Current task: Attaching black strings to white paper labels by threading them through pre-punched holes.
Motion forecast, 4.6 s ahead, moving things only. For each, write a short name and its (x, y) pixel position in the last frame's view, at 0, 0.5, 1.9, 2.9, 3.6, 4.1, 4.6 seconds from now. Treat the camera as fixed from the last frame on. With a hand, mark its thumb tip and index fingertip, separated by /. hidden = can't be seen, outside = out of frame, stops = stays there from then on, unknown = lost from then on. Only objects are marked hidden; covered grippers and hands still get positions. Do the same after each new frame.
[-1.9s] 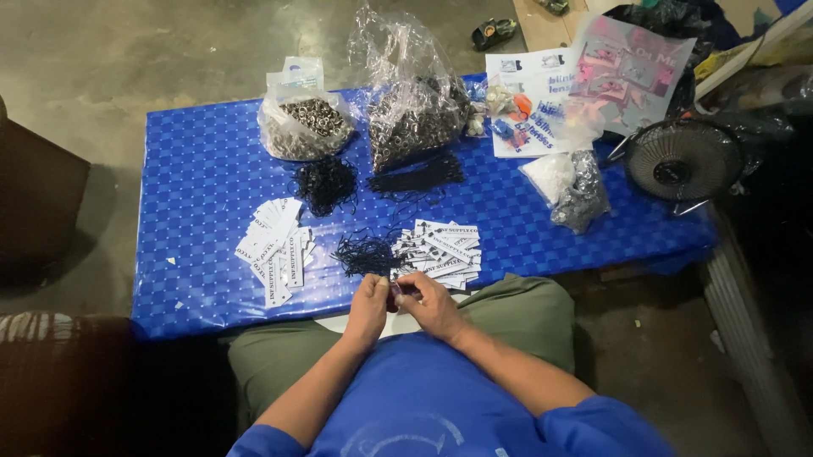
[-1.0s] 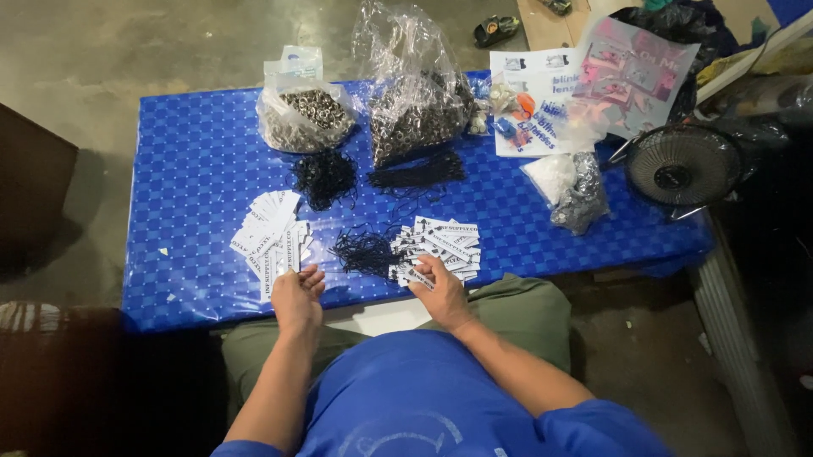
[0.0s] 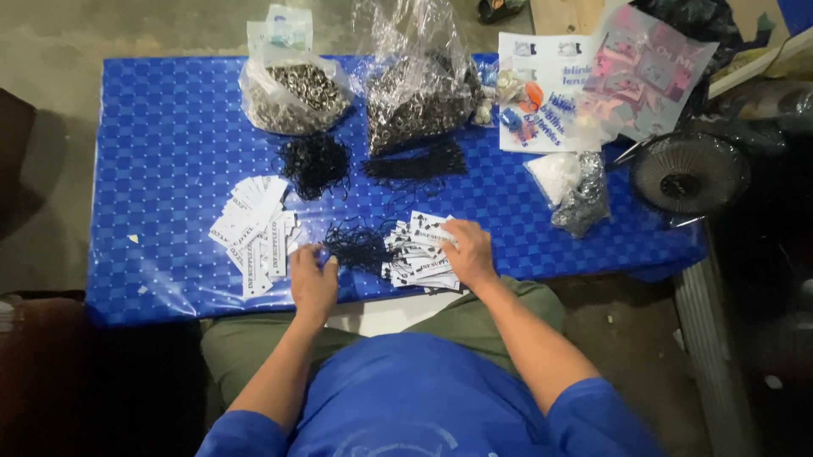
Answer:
left hand: (333, 261)/(321, 251) (369, 289)/(342, 253) (371, 290)/(346, 253) (371, 289)/(346, 254) (371, 290)/(345, 253) (372, 291)/(345, 254) (368, 291)/(330, 252)
right hand: (443, 242)/(443, 231) (459, 223)/(457, 211) (444, 201)/(450, 203) (460, 189)/(457, 184) (465, 182)/(463, 177) (469, 187)/(466, 185) (465, 171)/(463, 168)

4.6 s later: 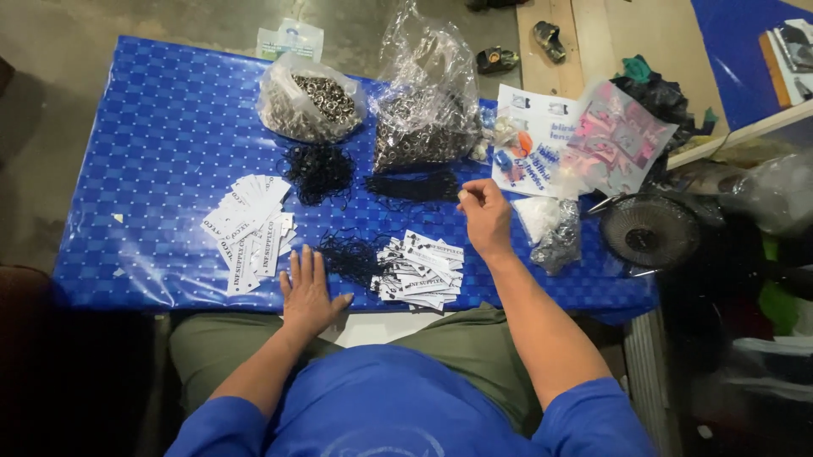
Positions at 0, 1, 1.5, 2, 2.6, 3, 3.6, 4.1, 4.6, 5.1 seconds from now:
white printed paper label: (269, 245) (269, 245) (269, 245) (269, 245) (269, 245) (266, 239) (274, 242) (389, 289) (398, 290) (393, 311)
thin black string: (450, 203) (414, 253) (415, 274) (386, 301) (397, 305) (397, 304) (398, 305) (403, 301) (402, 297) (403, 288)
left hand: (352, 298)/(319, 255) (369, 251)/(369, 251) (372, 278)/(370, 280) (390, 299)/(376, 314) (273, 271)/(243, 268) (266, 266)/(244, 265) (270, 258)/(259, 262) (361, 283)/(374, 277) (393, 286)/(392, 266) (396, 296)/(399, 283)
right hand: (465, 194)/(464, 191) (459, 254)/(460, 251) (452, 276)/(455, 265) (388, 307)/(388, 310) (394, 301)/(394, 305) (393, 303)/(393, 305) (394, 304)/(394, 306) (398, 298)/(401, 301) (392, 295)/(393, 298) (401, 289)/(403, 294)

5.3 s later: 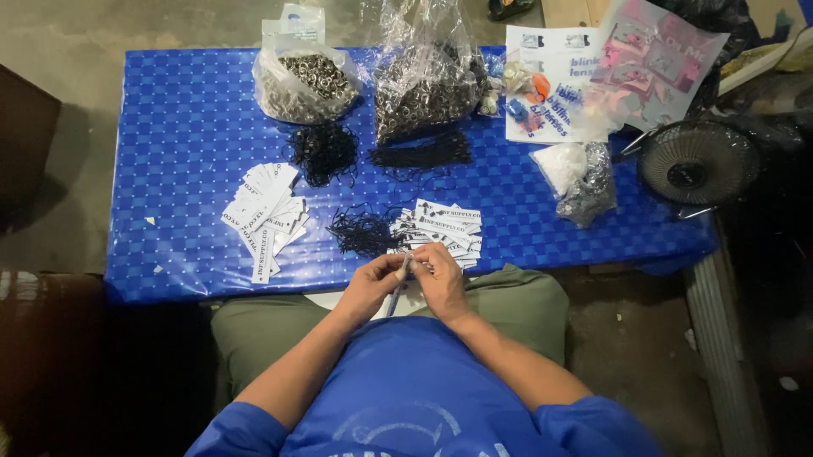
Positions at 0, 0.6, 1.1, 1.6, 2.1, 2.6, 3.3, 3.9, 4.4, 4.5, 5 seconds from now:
white printed paper label: (396, 286) (394, 293) (401, 289) (400, 294) (398, 293) (399, 296) (401, 279) (424, 255) (442, 245) (441, 240) (438, 238)
thin black string: (410, 260) (405, 269) (407, 264) (405, 263) (406, 266) (397, 266) (384, 264) (370, 253) (373, 253) (372, 248) hidden
left hand: (407, 272)/(410, 259) (400, 271)/(405, 271) (401, 268)/(404, 271) (401, 264)/(404, 268) (403, 265)/(405, 265) (401, 267)/(404, 270) (387, 262)/(393, 265) (322, 244)/(333, 247) (330, 246)/(339, 251) (330, 241)/(339, 246) (341, 245)/(323, 224)
right hand: (410, 259)/(415, 264) (404, 270)/(412, 276) (407, 267)/(411, 274) (406, 267)/(410, 272) (409, 266)/(412, 271) (406, 268)/(410, 274) (382, 295)/(392, 264) (422, 263)/(421, 248) (450, 255)/(449, 232) (447, 250)/(446, 228) (451, 235)/(451, 217)

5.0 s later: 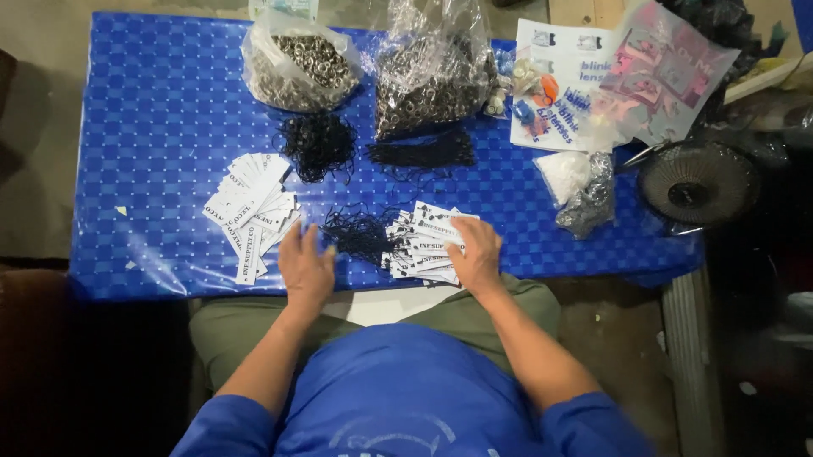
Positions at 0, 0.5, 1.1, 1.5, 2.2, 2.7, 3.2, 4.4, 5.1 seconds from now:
thin black string: hidden hidden (443, 189) (435, 187) (398, 280) (428, 287) (436, 264) (407, 279) (406, 285)
left hand: (333, 247)/(315, 226) (370, 281)/(345, 240) (371, 282)/(345, 240) (363, 275)/(323, 229) (374, 237)/(373, 226) (432, 298)/(427, 250) (394, 269)/(399, 268) (402, 275)/(394, 284) (408, 281)/(399, 289)
right hand: (449, 242)/(450, 224) (447, 202)/(444, 192) (451, 191)/(453, 193) (456, 174)/(454, 176) (409, 299)/(406, 302) (438, 279)/(437, 283) (490, 252)/(489, 254) (406, 293)/(406, 280) (405, 293)/(408, 303)

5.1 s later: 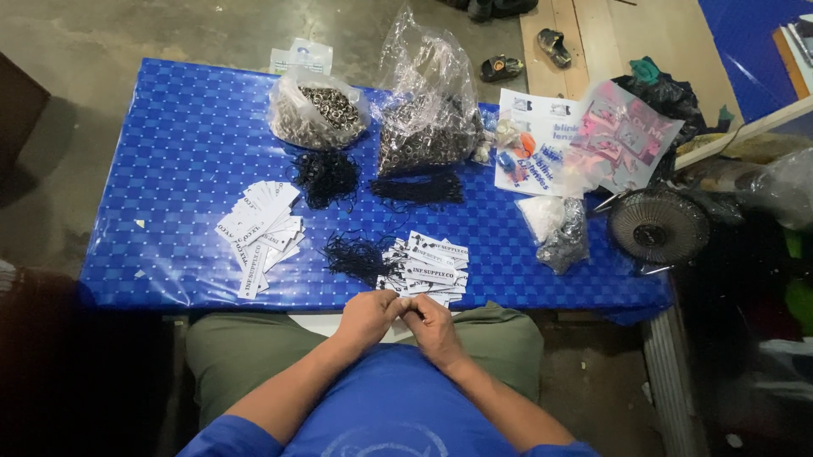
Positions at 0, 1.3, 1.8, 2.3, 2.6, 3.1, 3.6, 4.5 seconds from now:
white printed paper label: (253, 272) (246, 260) (246, 259) (256, 268) (263, 254) (351, 251) (390, 282) (386, 300)
thin black string: (403, 303) (417, 309) (417, 311) (416, 312) (417, 312) (419, 300) (406, 277) (399, 281)
left hand: (405, 300)/(395, 310) (261, 272)/(229, 272) (260, 270)/(233, 274) (254, 263)/(246, 279) (259, 253)/(253, 253) (356, 268)/(346, 246) (389, 295)/(393, 279) (389, 288)/(399, 276)
right hand: (402, 308)/(404, 318) (422, 301)/(420, 306) (422, 303)/(421, 307) (418, 302)/(417, 306) (421, 302)/(419, 307) (421, 293)/(419, 298) (407, 279)/(408, 281) (401, 289)/(405, 295)

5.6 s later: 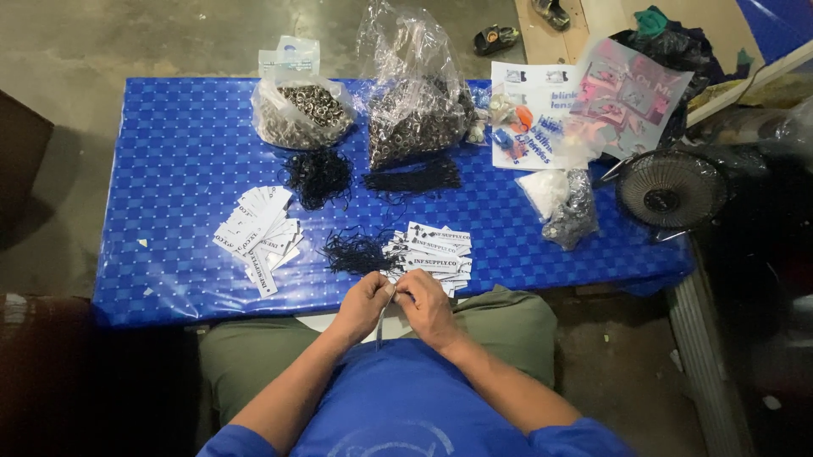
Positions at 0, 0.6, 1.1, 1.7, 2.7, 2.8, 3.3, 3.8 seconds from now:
white printed paper label: (382, 316) (405, 282) (442, 251) (457, 240) (441, 253) (441, 253) hidden hidden
thin black string: (391, 289) (368, 278) (380, 269) (383, 254) hidden hidden hidden hidden
left hand: (389, 287)/(390, 294) (342, 270)/(349, 274) (339, 276)/(348, 280) (345, 254)/(351, 259) (375, 298)/(348, 261) (375, 298)/(349, 261) (375, 298)/(350, 260) (378, 264)/(360, 238)
right hand: (393, 291)/(400, 296) (410, 287)/(416, 289) (453, 272)/(455, 263) (441, 271)/(465, 250) (441, 223)/(438, 202) (443, 222)/(440, 203) (448, 230)/(442, 216) (450, 198)/(452, 193)

